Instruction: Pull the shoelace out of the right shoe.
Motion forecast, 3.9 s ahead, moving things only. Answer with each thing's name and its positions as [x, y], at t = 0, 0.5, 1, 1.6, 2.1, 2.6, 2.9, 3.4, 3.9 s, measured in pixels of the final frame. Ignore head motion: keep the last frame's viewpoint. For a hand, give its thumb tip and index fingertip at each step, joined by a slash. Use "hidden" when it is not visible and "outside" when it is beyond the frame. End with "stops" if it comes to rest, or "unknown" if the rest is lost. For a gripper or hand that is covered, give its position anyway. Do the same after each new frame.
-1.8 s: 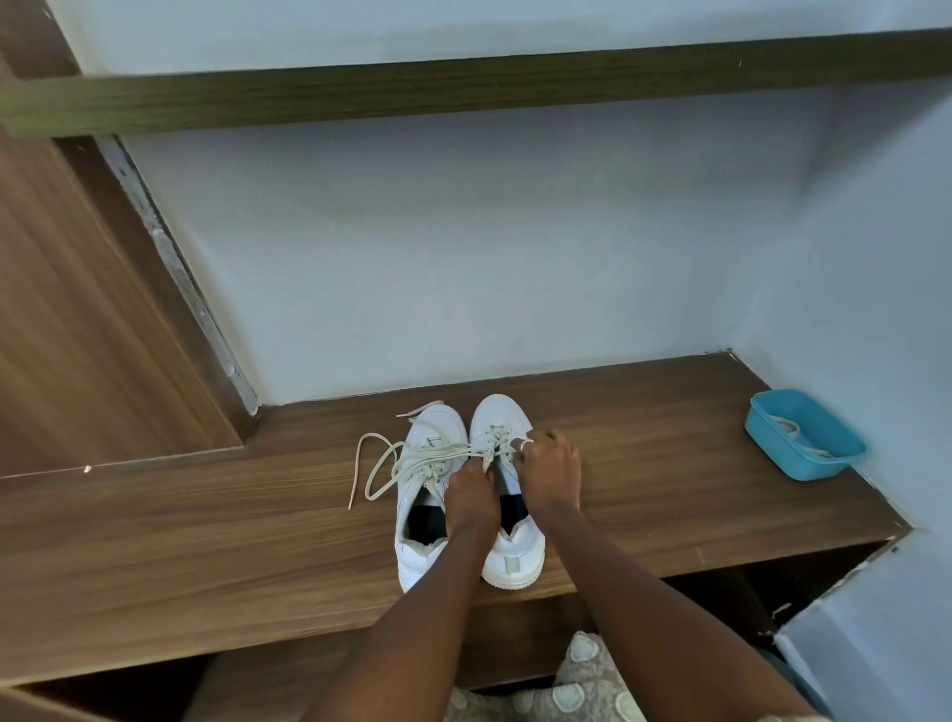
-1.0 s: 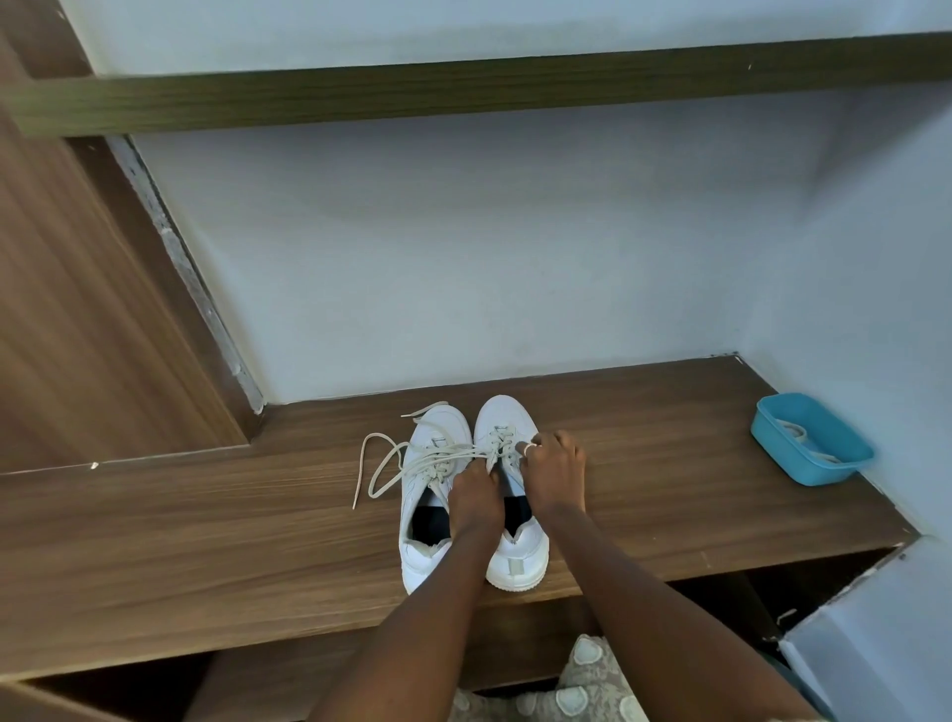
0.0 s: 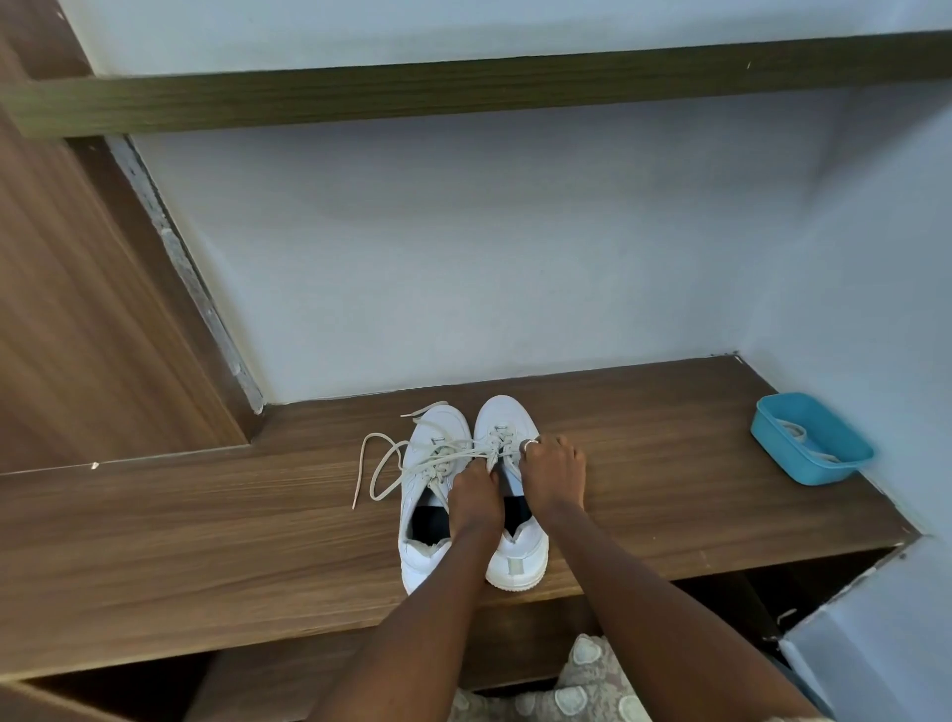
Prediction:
right hand: [531, 454]/[529, 446] [569, 463]/[572, 458] [562, 456]/[560, 457] [537, 447]/[533, 447] [536, 451]/[528, 447] [533, 452]/[526, 450] [564, 461]/[561, 459] [525, 450]/[522, 443] [570, 445]/[572, 448]

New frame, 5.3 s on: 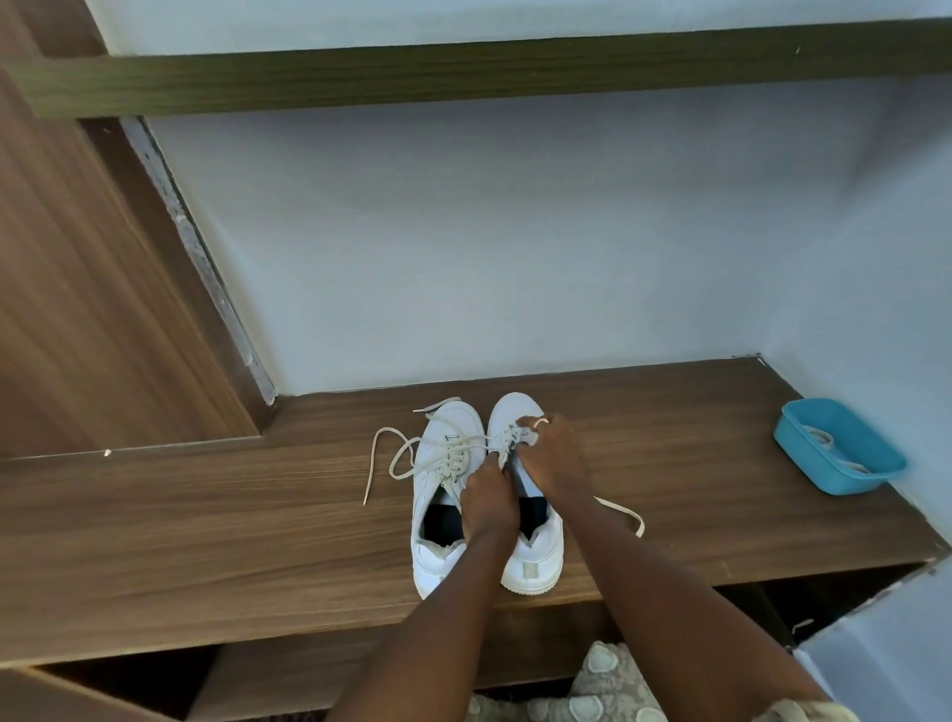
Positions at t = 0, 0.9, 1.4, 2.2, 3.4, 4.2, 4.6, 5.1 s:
right hand: [523, 440]/[520, 421] [562, 445]/[552, 438] [553, 439]/[547, 441] [561, 445]/[561, 447] [556, 443]/[556, 435] [558, 446]/[565, 439] [558, 451]/[560, 442] [539, 446]/[539, 435]

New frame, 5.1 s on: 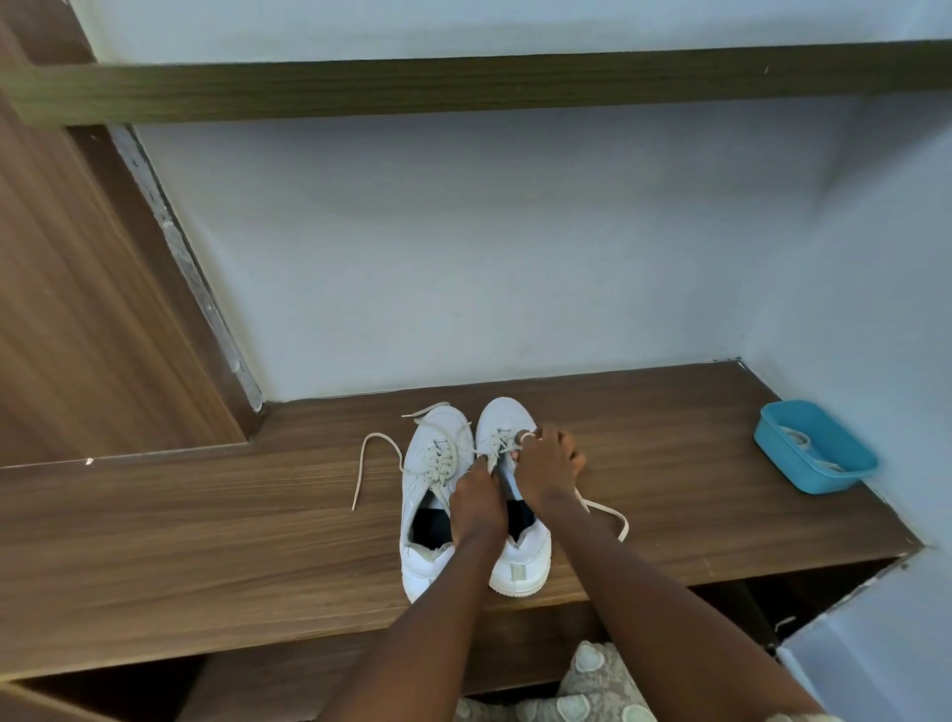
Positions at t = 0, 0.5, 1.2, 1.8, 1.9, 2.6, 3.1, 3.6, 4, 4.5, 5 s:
cream shoelace: [509, 444] [511, 447] [510, 447] [515, 449] [512, 446] [517, 451] [577, 504] [577, 504] [577, 504] [578, 496] [522, 452]
left hand: [487, 466]/[491, 465] [488, 462]/[492, 463] [488, 465]/[489, 465] [488, 464]/[489, 462] [489, 464]/[491, 465] [489, 462]/[488, 459] [490, 470]/[492, 464] [486, 469]/[485, 439] [508, 448]/[504, 443] [497, 441]/[499, 446] [483, 443]/[499, 420]
right hand: [526, 449]/[526, 438] [542, 461]/[541, 449] [534, 453]/[529, 445] [552, 459]/[551, 450] [531, 452]/[529, 438] [552, 459]/[556, 455] [499, 462]/[507, 467] [505, 468]/[508, 455] [530, 462]/[520, 452] [518, 466]/[517, 468] [539, 491]/[528, 465]

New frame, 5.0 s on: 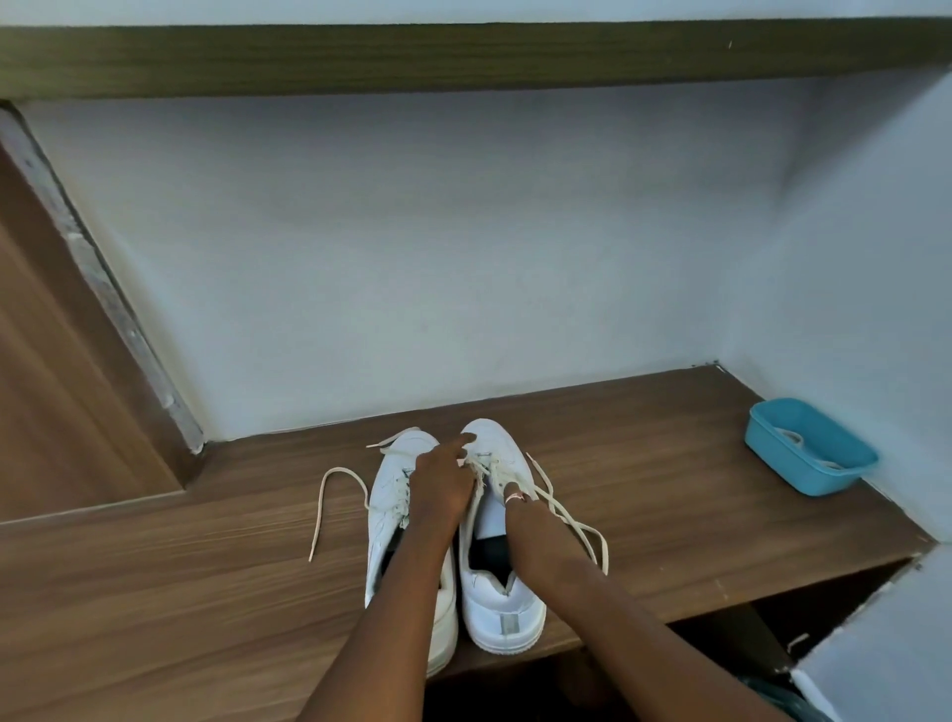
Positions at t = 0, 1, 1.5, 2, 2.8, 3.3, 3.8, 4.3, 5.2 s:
cream shoelace: [503, 475] [495, 469] [497, 468] [486, 465] [483, 466] [492, 466] [481, 464] [490, 463] [492, 462]
left hand: [459, 467]/[475, 441] [469, 458]/[481, 450] [470, 471]/[491, 449] [429, 453]/[441, 447] [423, 450]/[433, 442] [472, 450]/[479, 447] [414, 451]/[428, 449] [466, 454]/[476, 453] [470, 457]/[480, 451]
right hand: [526, 518]/[511, 489] [517, 495]/[512, 492] [518, 500]/[511, 491] [512, 505]/[510, 493] [512, 503]/[508, 492] [506, 504]/[509, 490] [513, 502]/[509, 494] [515, 497]/[509, 492] [511, 507]/[508, 491]

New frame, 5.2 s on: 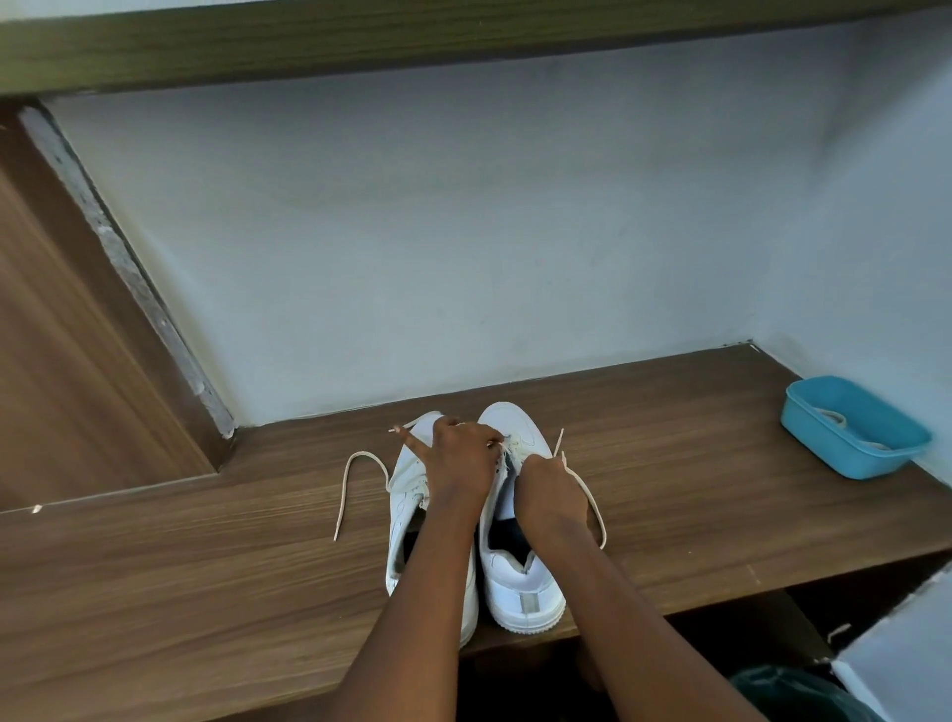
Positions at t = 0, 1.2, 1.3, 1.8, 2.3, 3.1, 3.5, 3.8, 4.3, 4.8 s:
left hand: [489, 439]/[500, 433] [444, 431]/[452, 435] [430, 438]/[443, 444] [480, 429]/[490, 428] [460, 444]/[468, 425] [496, 429]/[497, 424] [494, 441]/[504, 445] [479, 446]/[488, 440] [487, 445]/[507, 433] [462, 437]/[477, 428]

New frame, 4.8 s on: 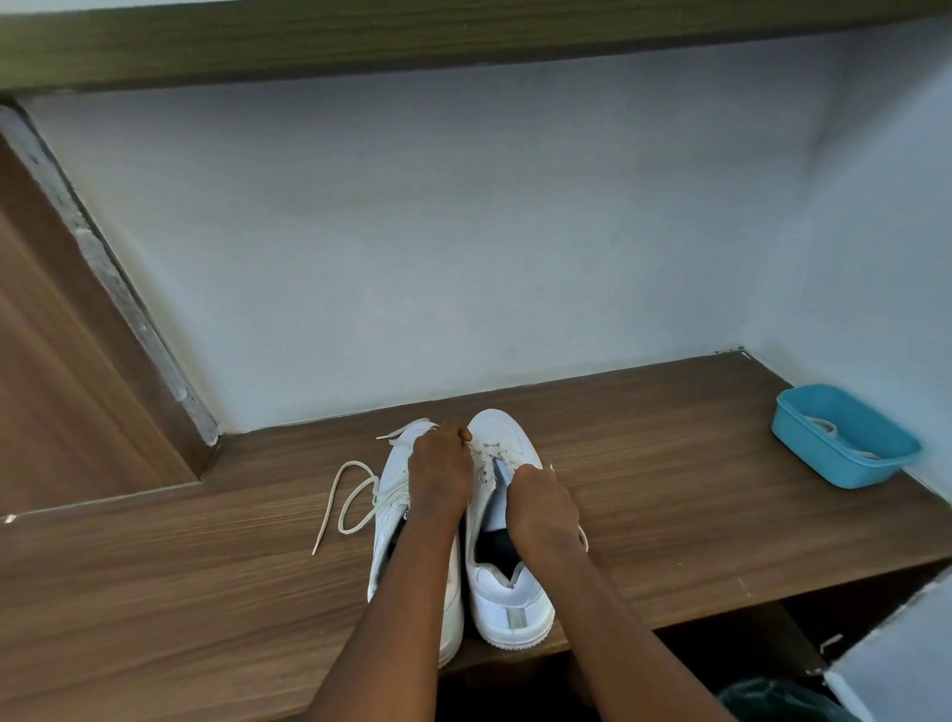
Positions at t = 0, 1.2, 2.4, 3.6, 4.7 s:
left hand: [450, 445]/[465, 436] [472, 451]/[493, 437] [464, 446]/[478, 435] [453, 429]/[464, 423] [426, 426]/[433, 424]

